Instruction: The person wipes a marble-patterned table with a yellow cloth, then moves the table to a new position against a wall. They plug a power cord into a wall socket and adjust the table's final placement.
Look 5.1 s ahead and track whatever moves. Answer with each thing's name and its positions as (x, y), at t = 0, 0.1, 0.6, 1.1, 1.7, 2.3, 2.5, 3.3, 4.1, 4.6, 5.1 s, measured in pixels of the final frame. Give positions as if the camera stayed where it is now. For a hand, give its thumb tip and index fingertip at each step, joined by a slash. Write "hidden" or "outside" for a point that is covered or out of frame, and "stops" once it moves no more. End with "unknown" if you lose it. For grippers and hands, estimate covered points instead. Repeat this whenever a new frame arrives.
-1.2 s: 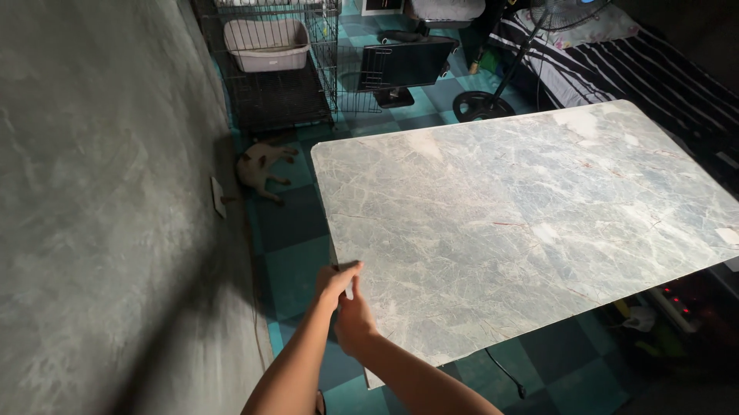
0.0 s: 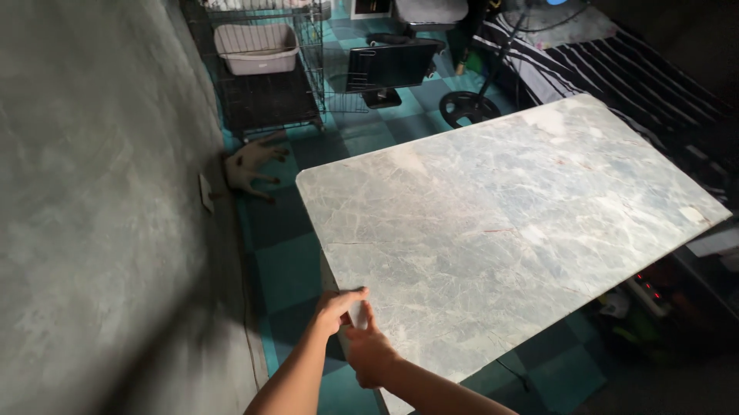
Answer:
marble-patterned table: (502, 231) (499, 227) (496, 216) (501, 216) (521, 220) (507, 219) (516, 225) (537, 244) stops
left hand: (366, 290)/(363, 292) (366, 287)/(365, 291) (364, 282)/(362, 284) (367, 282)/(363, 288) (351, 222)/(335, 230) (331, 191)/(320, 205) (341, 182)/(333, 194) (415, 164)/(412, 150) (446, 165)/(448, 153) (494, 169)/(502, 161) (529, 162)/(539, 159)
right hand: (372, 376)/(377, 369) (377, 377)/(376, 369) (365, 363)/(368, 351) (357, 361)/(364, 351) (440, 288)/(450, 260) (461, 291)/(480, 276) (456, 288)/(479, 275) (481, 251)/(510, 241) (513, 239)/(541, 236) (541, 231)/(569, 241) (547, 245)/(569, 261)

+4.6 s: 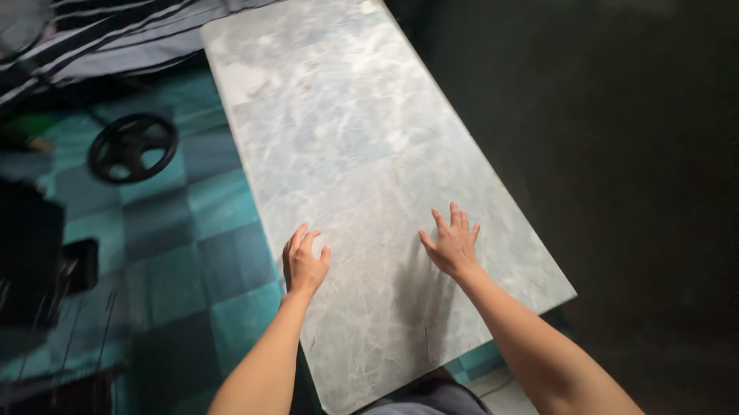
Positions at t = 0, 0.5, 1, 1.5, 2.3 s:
marble-patterned table: (364, 167) (364, 167) (364, 167) (290, 138) (297, 141)
left hand: (327, 247)/(318, 233) (329, 202)/(328, 190) (298, 161)/(298, 147) (286, 155)/(273, 138) (254, 149)/(244, 169)
right hand: (420, 234)/(435, 210) (431, 229)/(449, 215) (406, 207)/(421, 200) (418, 207)/(455, 210) (425, 211)/(427, 221)

